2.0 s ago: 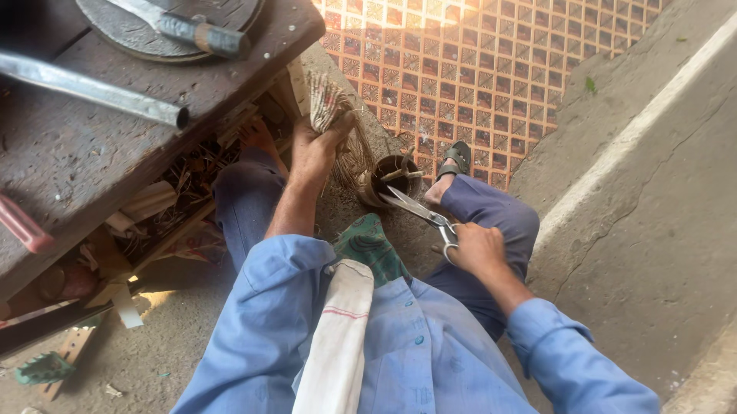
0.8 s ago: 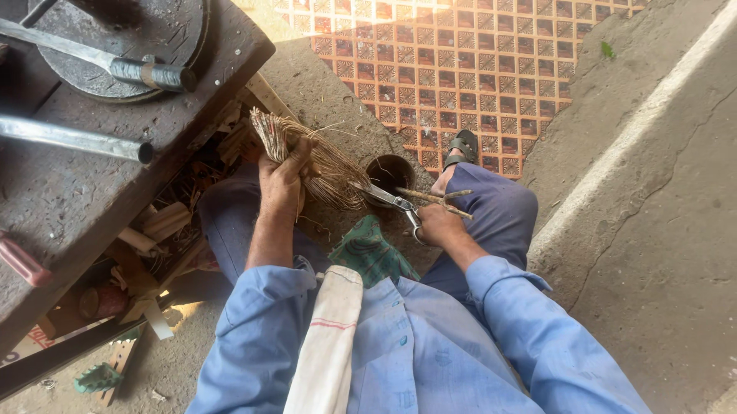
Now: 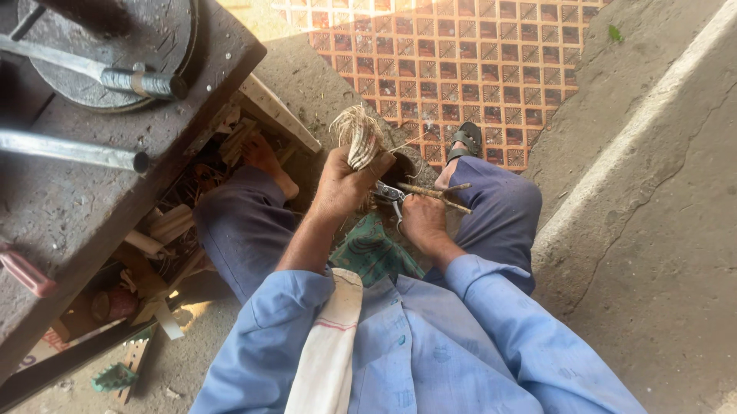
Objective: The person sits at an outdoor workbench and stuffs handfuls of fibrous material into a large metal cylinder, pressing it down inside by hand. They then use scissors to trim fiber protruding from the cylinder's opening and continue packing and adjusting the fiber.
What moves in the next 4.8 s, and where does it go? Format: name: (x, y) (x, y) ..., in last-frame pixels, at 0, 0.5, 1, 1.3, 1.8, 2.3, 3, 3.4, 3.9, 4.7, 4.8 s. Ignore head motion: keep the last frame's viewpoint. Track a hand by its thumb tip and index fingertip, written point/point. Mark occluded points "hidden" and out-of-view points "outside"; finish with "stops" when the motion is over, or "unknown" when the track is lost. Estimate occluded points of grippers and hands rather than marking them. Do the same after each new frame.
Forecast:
bundle of tan wire strands: (360, 140) (310, 134) (293, 137) (346, 142) (308, 158) (352, 186) (327, 170) (340, 159) (368, 174) (330, 138) (329, 146)
large steel scissors: (393, 194) (404, 205) (429, 203) (425, 195) (426, 204) (420, 198) (418, 192) (420, 197) (416, 193) (419, 203) (420, 207)
left hand: (385, 160)/(384, 165) (338, 145)/(337, 153) (318, 139)/(322, 145) (364, 154)/(364, 159) (333, 161)/(332, 172) (375, 205)/(370, 209) (332, 151)/(331, 160) (338, 139)/(334, 148) (385, 193)/(387, 199) (354, 148)/(352, 160) (351, 150)/(351, 160)
right hand: (403, 213)/(406, 203) (401, 234)/(427, 230) (427, 238)/(458, 232) (424, 227)/(456, 222) (429, 232)/(453, 226) (420, 217)/(441, 215) (404, 213)/(431, 221) (409, 221)/(430, 227) (424, 218)/(431, 211) (418, 229)/(431, 228) (413, 229)/(433, 230)

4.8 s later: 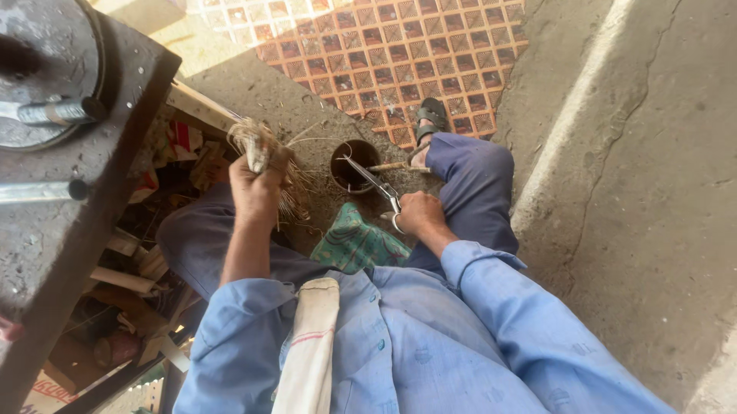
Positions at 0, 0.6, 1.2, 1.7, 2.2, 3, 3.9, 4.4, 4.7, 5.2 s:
bundle of tan wire strands: (265, 152) (163, 176) (258, 166) (239, 167) (243, 143) (207, 114) (314, 115) (351, 94) (359, 140) (332, 48)
large steel scissors: (385, 190) (374, 123) (81, 125) (49, 144) stops
left hand: (288, 151)/(292, 160) (167, 188)/(154, 184) (282, 164)/(287, 161) (283, 189)/(289, 177) (237, 184)/(240, 140) (126, 91)/(137, 99) (270, 228)/(267, 87) (297, 151)/(284, 134) (377, 255)/(377, 249) (302, 190)/(316, 152)
right hand: (383, 213)/(404, 210) (371, 184)/(393, 178) (112, 167)/(117, 137) (300, 218)/(221, 117) (305, 192)/(264, 132) (281, 174)/(281, 134) (360, 146)/(353, 126) (367, 65)/(368, 54) (296, 59)/(323, 48) outside

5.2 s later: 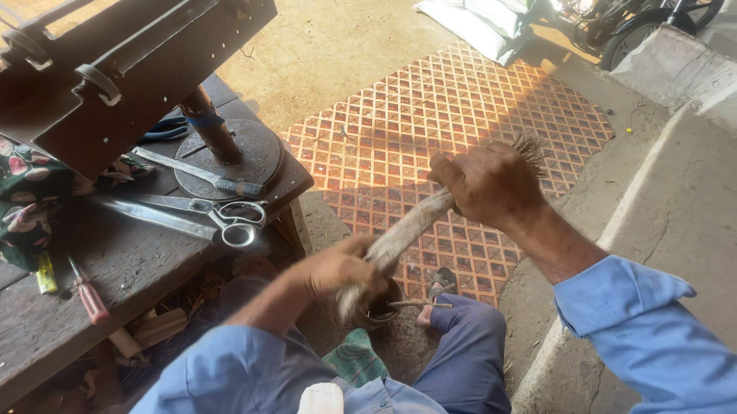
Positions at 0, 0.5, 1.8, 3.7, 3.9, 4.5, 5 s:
bundle of tan wire strands: (428, 213) (423, 196) (383, 229) hidden (515, 390) (505, 398) (505, 398)
left hand: (385, 282)/(396, 264) (372, 184)/(379, 157) (316, 241)/(320, 217) (342, 301)/(334, 292) (336, 318)/(335, 307) (330, 325)/(328, 314) (336, 324)/(335, 314)
right hand: (427, 176)/(442, 166) (436, 225)/(450, 219) (416, 239)/(418, 217) unknown

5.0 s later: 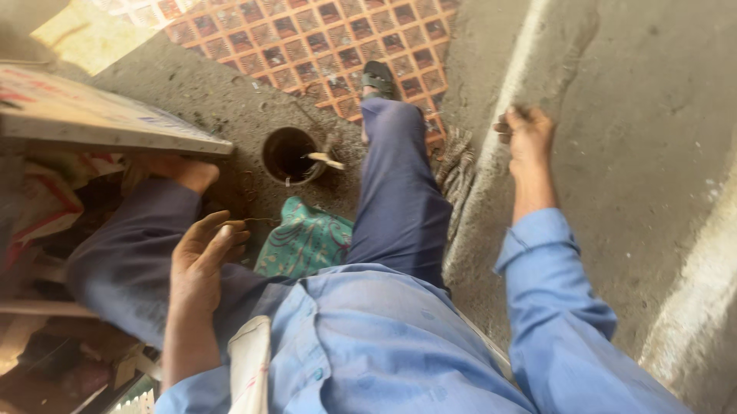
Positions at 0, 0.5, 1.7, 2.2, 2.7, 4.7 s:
forked metal rod: (320, 158) (320, 155) (491, 59) (511, 95) (292, 22) (165, 76)
left hand: (227, 230)/(227, 213) (243, 207)/(244, 199) (258, 216)/(247, 201) (268, 217)/(255, 202) (277, 212)/(263, 198) outside
right hand: (504, 106)/(503, 104) (313, 164)/(315, 139) outside (576, 43)/(556, 73) (235, 9)/(276, 24) (281, 172)/(281, 169)

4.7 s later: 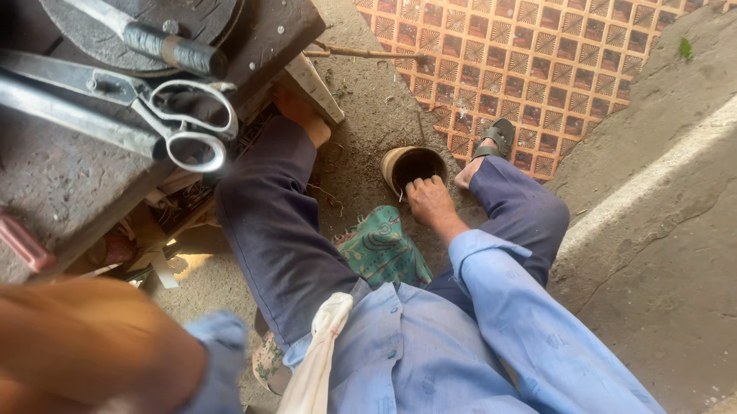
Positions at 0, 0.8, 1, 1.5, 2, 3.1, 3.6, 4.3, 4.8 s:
forked metal rod: (366, 53) (366, 53) (366, 53) (366, 53) (366, 53) (366, 53) (366, 53) (366, 53) (339, 41)
large rusty metal cylinder: (413, 171) (428, 146) (443, 138) (458, 135) (463, 143) hidden hidden hidden hidden
left hand: (202, 280)/(179, 290) (363, 189)/(360, 179) (377, 175)/(372, 169) (403, 128)/(387, 132) (413, 119)/(409, 138) outside unknown
right hand: (408, 192)/(408, 188) (421, 176)/(432, 169) (442, 161)/(453, 151) (469, 159)/(476, 148) (479, 160)/(482, 157) unknown

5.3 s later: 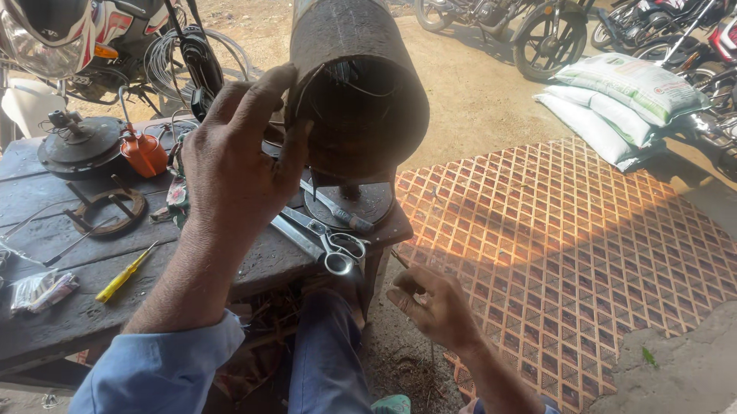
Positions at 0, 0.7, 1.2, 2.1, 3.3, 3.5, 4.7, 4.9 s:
large steel scissors: (320, 230) (320, 230) (320, 230) (320, 230) (320, 230) (319, 231) (411, 327) (424, 330)
forked metal rod: (405, 263) (427, 282) (418, 275) stops
large rusty metal cylinder: (355, 86) (317, 55) (315, 23) (337, 45) (348, 83) (351, 101) stops
swivelling metal roller cradle: (351, 177) (333, 127) (375, 113) (325, 114) (354, 162) stops
left hand: (304, 123)/(289, 77) (156, 82)/(143, 59) (408, 65)/(393, 27) (393, 77)/(420, 17) (289, 109)/(301, 45) (293, 106)/(301, 58) (304, 97)/(298, 94) (312, 100)/(308, 100)
right hand: (389, 294)/(396, 289) (452, 307)/(453, 305) (415, 314)/(419, 315) (397, 353)/(405, 356) (337, 269)/(341, 254) (338, 268)/(341, 251) (417, 368)/(415, 377) (431, 376)/(425, 381)

